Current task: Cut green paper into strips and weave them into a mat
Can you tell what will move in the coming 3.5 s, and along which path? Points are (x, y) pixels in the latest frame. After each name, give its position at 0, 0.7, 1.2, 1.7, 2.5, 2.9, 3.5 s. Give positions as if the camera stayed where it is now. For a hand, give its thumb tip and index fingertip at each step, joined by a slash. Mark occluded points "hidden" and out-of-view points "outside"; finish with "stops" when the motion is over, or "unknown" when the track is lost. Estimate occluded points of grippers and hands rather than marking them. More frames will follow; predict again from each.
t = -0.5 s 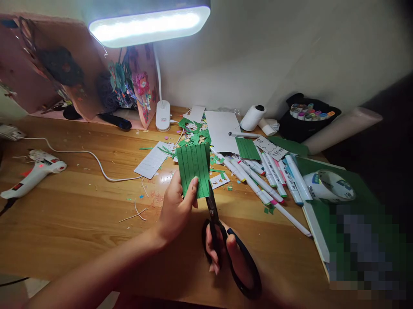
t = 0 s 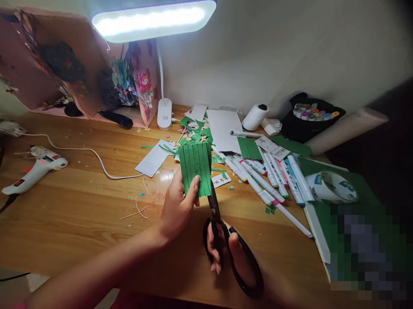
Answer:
green lined paper piece: (196, 169) (195, 169) (196, 169) (199, 171) (202, 174) (205, 176) (207, 177)
black scissors: (219, 227) (219, 227) (218, 227) (219, 225) (221, 226) (222, 224) (224, 221)
left hand: (200, 179)/(199, 177) (200, 178)/(198, 175) (200, 179)/(199, 176) (204, 180)/(203, 176) (208, 183)/(207, 177) (210, 184)/(210, 183) (213, 184)/(209, 189)
right hand: (237, 236)/(209, 244) (237, 237)/(209, 245) (231, 237)/(209, 245) (234, 236)/(209, 242) (231, 227)/(212, 241) (231, 227)/(212, 237) (227, 221)/(214, 236)

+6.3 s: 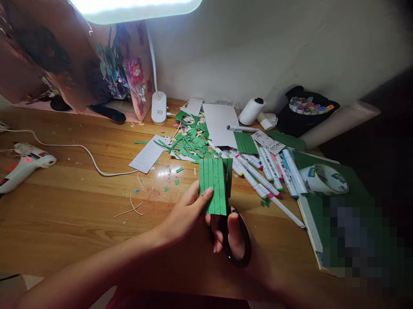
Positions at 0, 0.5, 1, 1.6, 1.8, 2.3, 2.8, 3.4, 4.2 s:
green lined paper piece: (214, 185) (187, 157) (194, 163) (194, 163) (194, 163) (194, 166) (196, 168) (200, 170) (205, 176)
black scissors: (226, 216) (211, 225) (213, 224) (213, 224) (213, 224) (213, 222) (215, 220) (216, 219) (218, 218)
left hand: (215, 189)/(217, 195) (191, 165)/(192, 163) (199, 171)/(200, 169) (198, 171)/(200, 169) (198, 172)/(200, 170) (199, 173)/(200, 171) (201, 176)/(202, 170) (204, 180)/(205, 173) (208, 185)/(210, 180)
right hand: (231, 214)/(212, 233) (227, 232)/(202, 241) (227, 230)/(203, 240) (226, 231)/(204, 241) (221, 230)/(204, 241) (223, 228)/(206, 240) (227, 224)/(207, 237) (232, 224)/(208, 236) (228, 223)/(210, 235)

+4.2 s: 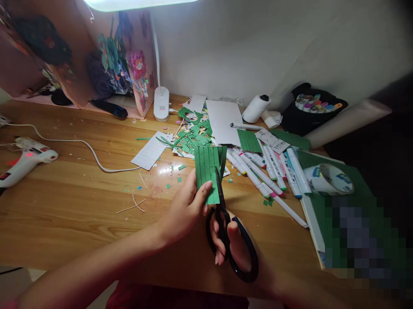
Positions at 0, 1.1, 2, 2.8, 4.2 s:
green lined paper piece: (208, 173) (212, 179) (216, 184) (218, 179) (198, 161)
black scissors: (222, 216) (224, 208) (228, 205) (228, 205) (214, 222)
left hand: (212, 183)/(214, 178) (217, 187)/(218, 185) (222, 191)/(219, 194) (211, 181)/(202, 196) (195, 165)/(189, 180)
right hand: (232, 222)/(213, 233) (236, 209)/(207, 226) (239, 206)/(209, 223) (243, 209)/(214, 225) (229, 228)/(205, 241)

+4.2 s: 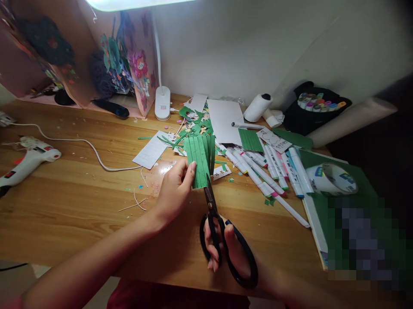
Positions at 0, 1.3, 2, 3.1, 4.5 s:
green lined paper piece: (199, 160) (203, 162) (210, 170) (208, 177) (212, 192)
black scissors: (215, 221) (218, 219) (220, 214) (221, 217) (222, 218)
left hand: (195, 164)/(190, 179) (201, 170)/(201, 183) (207, 176)/(208, 186) (207, 174)/(201, 191) (207, 177)/(201, 194)
right hand: (230, 227)/(206, 239) (225, 219)/(212, 236) (234, 218)/(210, 230) (233, 222)/(211, 234) (225, 220)/(216, 240)

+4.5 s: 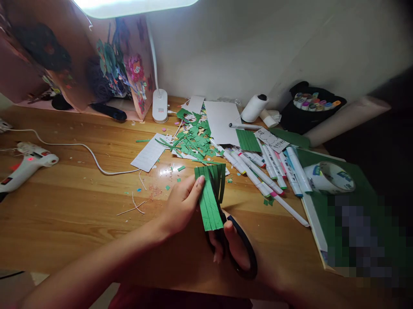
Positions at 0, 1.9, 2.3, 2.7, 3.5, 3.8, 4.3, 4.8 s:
green lined paper piece: (210, 194) (201, 158) (201, 158) (199, 159) (206, 164) (208, 168) (212, 173) (217, 178)
left hand: (205, 179)/(200, 196) (195, 169)/(189, 184) (195, 168)/(190, 184) (195, 168)/(190, 184) (201, 173)/(194, 190) (204, 175)/(197, 193) (209, 179)/(201, 197) (213, 183)/(206, 201)
right hand: (223, 223)/(215, 242) (235, 230)/(206, 241) (233, 231)/(208, 241) (221, 226)/(212, 241) (232, 226)/(211, 238) (231, 222)/(212, 238) (232, 220)/(212, 232) unknown

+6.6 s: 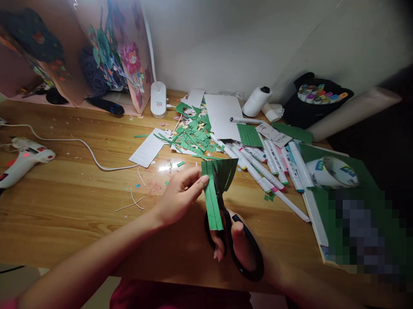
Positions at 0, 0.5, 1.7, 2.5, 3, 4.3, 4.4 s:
green lined paper piece: (215, 186) (216, 186) (211, 163) (202, 149) (203, 153) (205, 159) (205, 160)
black scissors: (224, 215) (225, 216) (225, 205) (216, 214) hidden (219, 217) (219, 217)
left hand: (208, 176)/(196, 191) (210, 176)/(200, 192) (209, 180)/(202, 198) (202, 171)/(195, 187) (203, 170)/(196, 188) (202, 168)/(194, 181) (202, 168)/(195, 181)
right hand: (237, 223)/(219, 249) (230, 219)/(224, 246) (239, 213)/(214, 226) (229, 223)/(210, 237) unknown

